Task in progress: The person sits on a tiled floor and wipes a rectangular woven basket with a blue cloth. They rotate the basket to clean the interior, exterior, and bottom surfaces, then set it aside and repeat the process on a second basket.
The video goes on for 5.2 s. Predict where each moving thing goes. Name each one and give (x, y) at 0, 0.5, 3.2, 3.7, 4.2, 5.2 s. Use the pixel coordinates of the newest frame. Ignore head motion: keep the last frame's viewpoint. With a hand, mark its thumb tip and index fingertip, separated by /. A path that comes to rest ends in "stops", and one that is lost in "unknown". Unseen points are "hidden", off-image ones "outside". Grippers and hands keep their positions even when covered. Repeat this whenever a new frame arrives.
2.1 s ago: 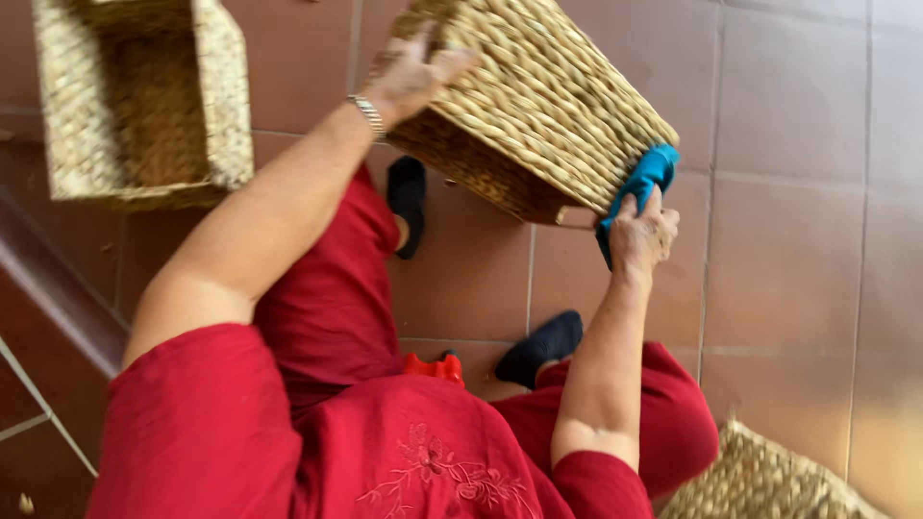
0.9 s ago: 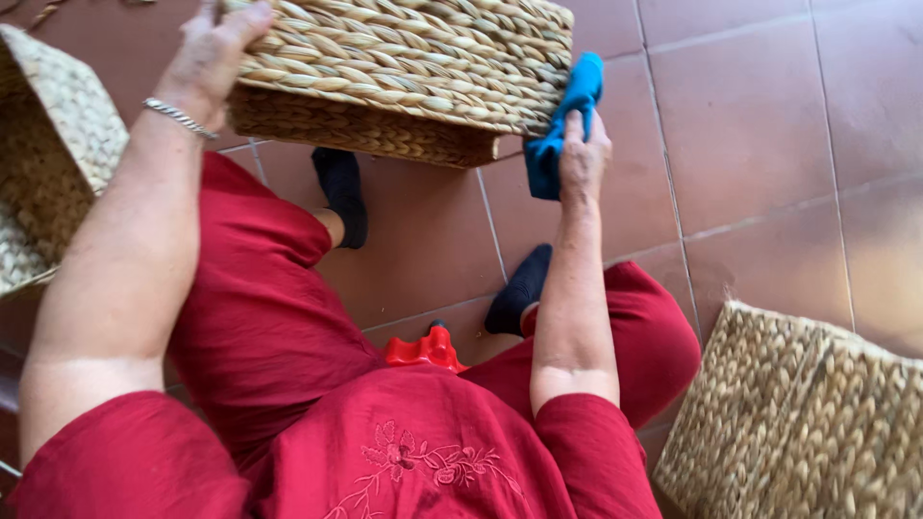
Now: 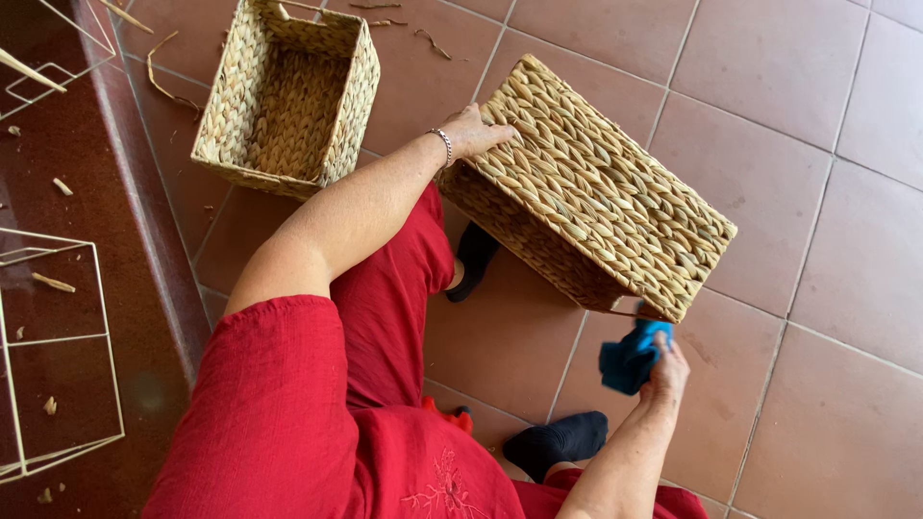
large woven basket: (588, 190) (588, 186) (204, 80) stops
blue cloth: (632, 356) (666, 335) (796, 435) outside outside outside
left hand: (519, 134)/(488, 115) (526, 156)/(513, 105) unknown
right hand: (666, 320)/(660, 319) (724, 317)/(703, 299) (794, 441)/(814, 411) outside outside outside

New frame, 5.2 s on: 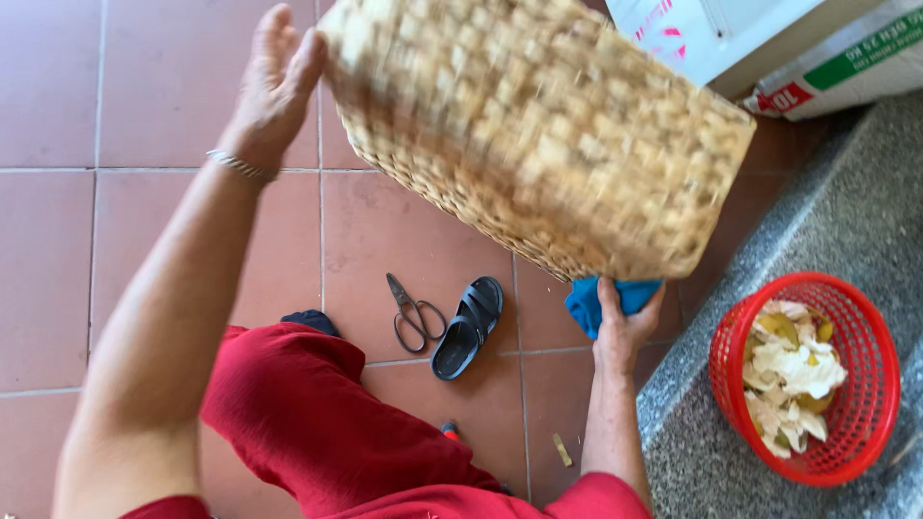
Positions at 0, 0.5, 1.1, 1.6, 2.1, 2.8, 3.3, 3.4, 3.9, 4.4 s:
narrow woven basket: (537, 137) (397, 111) outside (27, 390) (18, 403) (13, 401) (33, 379) (32, 379) (37, 376) (33, 384)
blue cloth: (603, 300) (545, 255) (184, 231) (44, 176) (21, 308) (9, 246) (14, 444) (1, 348) (14, 436) (2, 229)
left hand: (321, 49)/(305, 20) (133, 162)/(125, 129) outside (55, 491)/outside (23, 504)/outside (30, 517)/outside (46, 505)/(43, 511) (42, 509)/(50, 512) (47, 504)/(53, 509) (45, 507)/(57, 504)
right hand: (604, 280)/(652, 261) (537, 226)/(572, 192) (144, 233)/(114, 199) (17, 200)/outside (63, 340)/outside (57, 283)/(17, 232) (69, 420)/(20, 426) (39, 346)/(5, 335) (92, 422)/(13, 429) (52, 264)/(13, 232)

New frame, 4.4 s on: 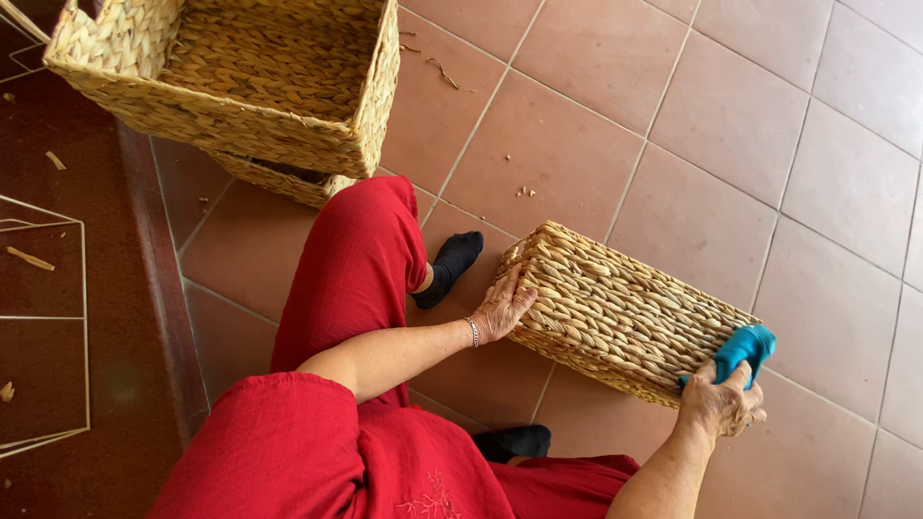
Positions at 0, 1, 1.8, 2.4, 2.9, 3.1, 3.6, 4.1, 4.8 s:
narrow woven basket: (623, 314) (617, 339) (613, 337) (606, 336) (606, 330) (639, 332) (666, 336) (587, 298) (588, 306)
blue cloth: (741, 353) (659, 323) (659, 322) (746, 371) (748, 423) (826, 439) (615, 314) (732, 308) (744, 285)
left hand: (539, 288)/(520, 258) (515, 361)/(506, 281) (514, 361)/(501, 279) (513, 360)/(502, 282) (496, 316)/(499, 284) (497, 317)/(503, 287) (501, 223)/(515, 202) (555, 202)/(528, 223) (559, 210)/(550, 222)
right hand: (697, 355)/(734, 353) (617, 353)/(648, 332) (626, 351)/(653, 332) (722, 394)/(750, 380) (754, 417)/(756, 407) (804, 451)/(828, 432) (581, 378)/(619, 345) (686, 344)/(726, 323) (691, 317)/(732, 301)

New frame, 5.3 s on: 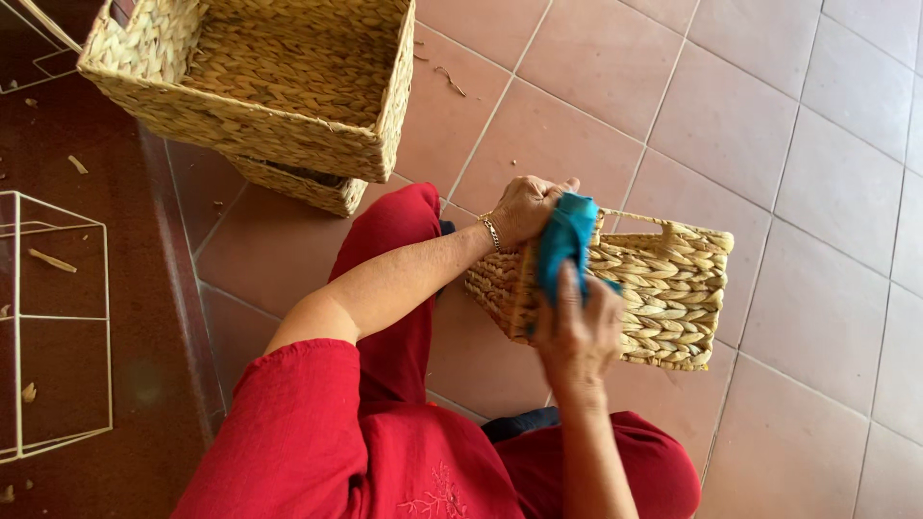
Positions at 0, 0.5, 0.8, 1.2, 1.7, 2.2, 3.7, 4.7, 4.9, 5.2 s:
narrow woven basket: (613, 285) (604, 275) (607, 274) (600, 269) (596, 272) (605, 270) (606, 282) (588, 320) (584, 305) (578, 300)
blue cloth: (568, 245) (651, 241) (579, 242) (684, 260) (713, 272) (533, 260) (535, 265) (582, 259) (743, 302) (691, 348)
left hand: (575, 183)/(556, 213) (570, 172)/(552, 207) (569, 171)/(555, 201) (571, 175)/(553, 206) (565, 177)/(535, 212) (549, 174)/(531, 206) (553, 182)/(529, 212) (573, 192)/(543, 216) (576, 201)/(549, 222) (585, 202)/(563, 204)
right hand: (553, 295)/(576, 266) (613, 282)/(644, 260) (569, 295)/(589, 265) (643, 296)/(678, 277) (677, 302)/(713, 287) (522, 317)/(543, 284) (530, 324)/(549, 294) (577, 317)/(595, 292) (701, 337)/(736, 324) (707, 346)/(702, 330)

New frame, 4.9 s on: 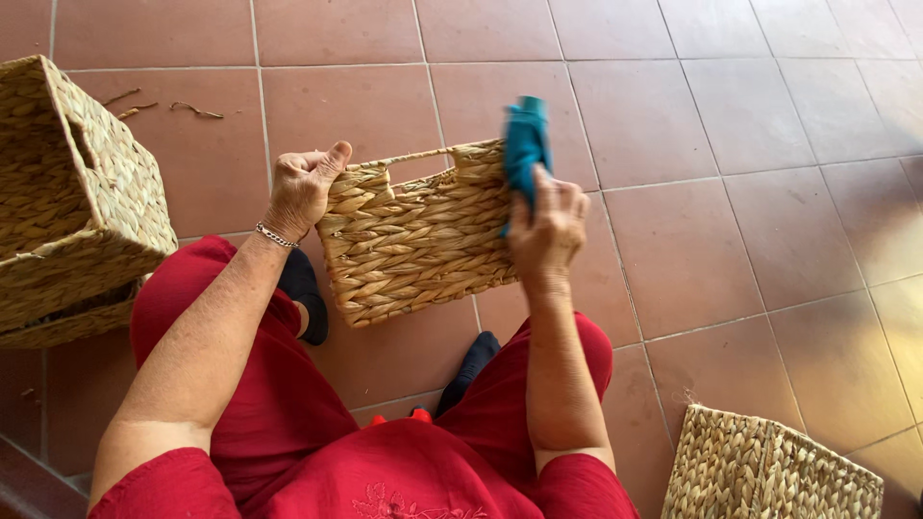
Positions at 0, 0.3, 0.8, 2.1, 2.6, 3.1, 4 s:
narrow woven basket: (421, 234) (411, 233) (324, 214) (440, 240) (450, 227) (446, 248) (444, 236)
blue cloth: (526, 148) (526, 210) (456, 222) (444, 201) (371, 264) (511, 174) (453, 199)
left hand: (345, 149)/(343, 183) (345, 147)/(335, 159) (463, 167)/(430, 167) (342, 225)/(338, 244) (342, 219)/(339, 235) (354, 227)/(349, 240) (348, 219)/(347, 236)
right hand: (517, 197)/(532, 170) (534, 200)/(527, 190) (452, 237)/(459, 226) (468, 230)/(451, 215) (389, 304)/(373, 274) (490, 206)/(505, 175) (443, 243)/(450, 211)

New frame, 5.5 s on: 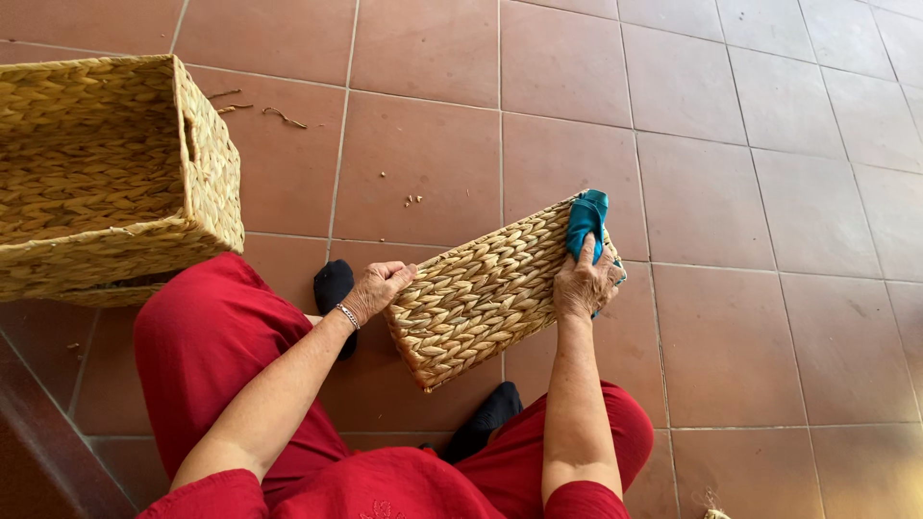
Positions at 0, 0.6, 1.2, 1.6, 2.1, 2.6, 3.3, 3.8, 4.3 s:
blue cloth: (586, 225) (425, 290) (517, 238) (466, 254) (501, 247) (559, 225) (461, 267) (533, 239) (492, 254)
left hand: (420, 262)/(415, 280) (404, 238)/(400, 259) (398, 232)/(394, 268) (406, 238)/(403, 270) (409, 243)/(402, 267) (408, 248)/(402, 264) (402, 246)/(391, 268) (407, 252)/(397, 272) (415, 243)/(398, 267)
right hand: (567, 251)/(589, 226) (451, 332)/(434, 297) (502, 277)/(514, 246) (488, 291)/(478, 263) (487, 295)/(500, 258) (547, 263)/(564, 230) (482, 305)/(470, 277) (521, 282)/(535, 248) (509, 296)/(507, 266)

